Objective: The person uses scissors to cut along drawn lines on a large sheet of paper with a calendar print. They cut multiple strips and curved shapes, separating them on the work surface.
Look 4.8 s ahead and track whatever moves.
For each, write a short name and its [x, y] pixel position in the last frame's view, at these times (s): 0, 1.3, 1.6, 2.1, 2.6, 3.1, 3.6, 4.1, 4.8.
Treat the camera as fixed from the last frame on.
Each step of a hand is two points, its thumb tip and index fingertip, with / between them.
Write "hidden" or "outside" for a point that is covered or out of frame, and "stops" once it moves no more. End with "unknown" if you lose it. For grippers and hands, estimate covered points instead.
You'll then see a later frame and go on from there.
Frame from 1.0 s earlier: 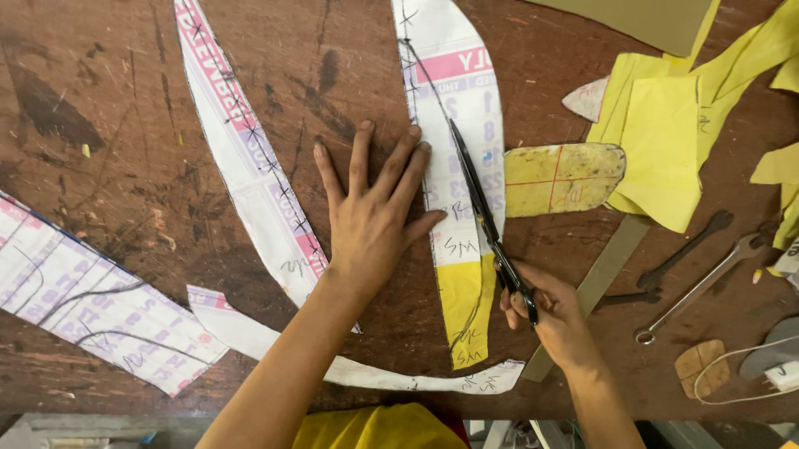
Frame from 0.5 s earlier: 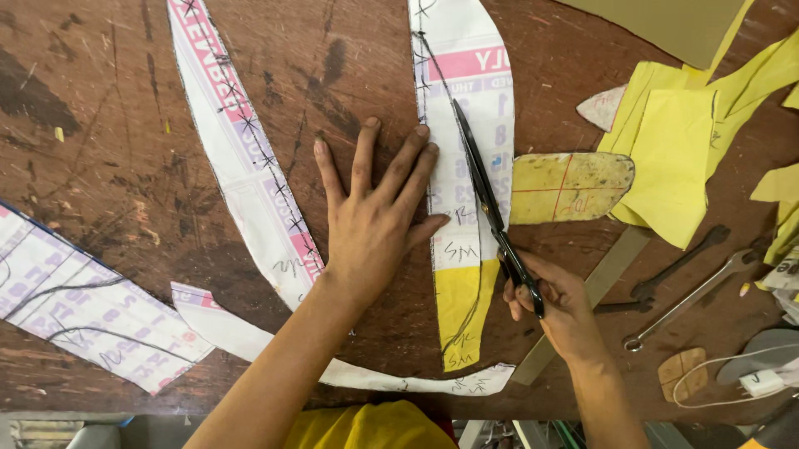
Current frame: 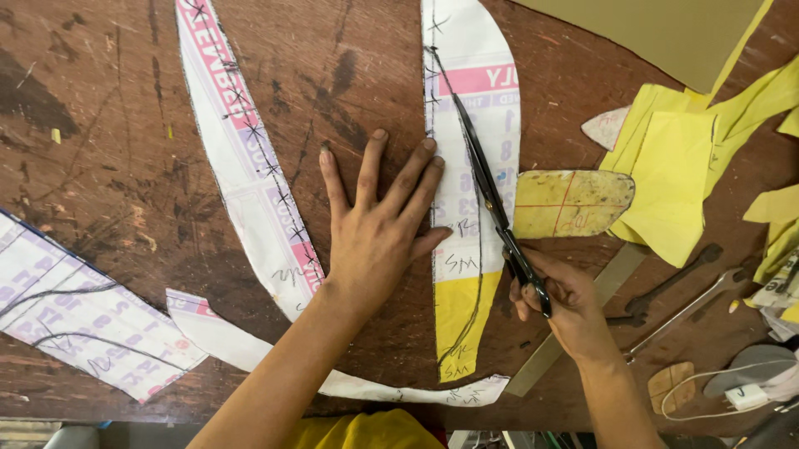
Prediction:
black scissors: [502, 224] [531, 185] [539, 175] [563, 166] [571, 295] [565, 247] [568, 247] [570, 259] [570, 259]
curved calendar-paper strip with flared yellow end: [504, 185] [504, 185] [504, 185] [504, 185] [504, 185] [504, 185] [504, 185] [494, 204] [452, 207]
narrow calendar-paper piece with pointed yellow tip: [457, 222] [457, 222] [457, 222] [457, 222] [457, 222] [457, 222] [457, 222] [457, 222] [438, 247]
leaf-shaped calendar-paper piece with pink edge: [246, 172] [246, 172] [246, 172] [246, 172] [246, 172] [246, 172] [246, 172] [341, 175] [398, 197]
left hand: [445, 231]/[435, 161] [449, 233]/[439, 163] [449, 233]/[439, 164] [448, 234]/[438, 167] [400, 226]/[400, 182] [443, 344]/[447, 300] [415, 332]/[416, 272] [388, 263]/[354, 227] [420, 263]/[379, 229]
right hand: [525, 286]/[513, 249] [572, 248]/[559, 207] [587, 236]/[567, 193] [602, 229]/[587, 191] [565, 349]/[564, 322] [537, 308]/[568, 291] [537, 307]/[570, 292] [483, 253]/[524, 220] [449, 259]/[456, 246]

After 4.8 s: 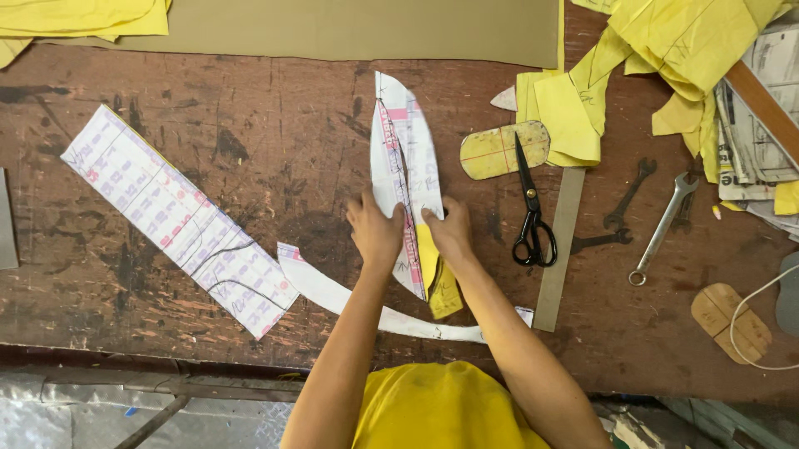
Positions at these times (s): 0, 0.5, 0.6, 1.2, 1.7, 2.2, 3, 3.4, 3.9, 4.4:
curved calendar-paper strip with flared yellow end: [427, 187] [385, 191] [385, 188] [375, 218] [387, 213] [396, 222] stops
narrow calendar-paper piece with pointed yellow tip: [413, 200] [399, 193] [402, 192] [389, 228] [399, 226] [399, 245] stops
leaf-shaped calendar-paper piece with pink edge: [392, 193] [407, 184] [411, 184] [384, 198] [391, 190] [380, 191] stops
bunch of yellow paper scraps: [562, 115] [562, 115] [562, 115] [562, 115] [562, 115] [562, 115] [604, 64] [705, 9] [693, 43] [693, 43]
thin yellow paper sliver: [561, 35] [561, 35] [561, 35] [561, 35] [561, 35] [561, 35] [561, 35] [561, 35] [568, 20] hidden
left hand: [399, 208]/[366, 184] [399, 192]/[358, 179] [407, 195]/[368, 183] [403, 206]/[356, 183] [401, 204]/[358, 194] [387, 213]/[366, 187] [381, 211]/[361, 190] [385, 210]/[369, 187] [382, 205]/[371, 185] [372, 206]/[362, 185]
right hand: [424, 209]/[430, 203] [401, 219]/[413, 200] [395, 224]/[411, 205] [392, 219]/[404, 208] [398, 207]/[417, 191] [571, 121]/[624, 113] [607, 74]/[615, 72] outside [541, 84]/[555, 62] [592, 93]/[606, 74]

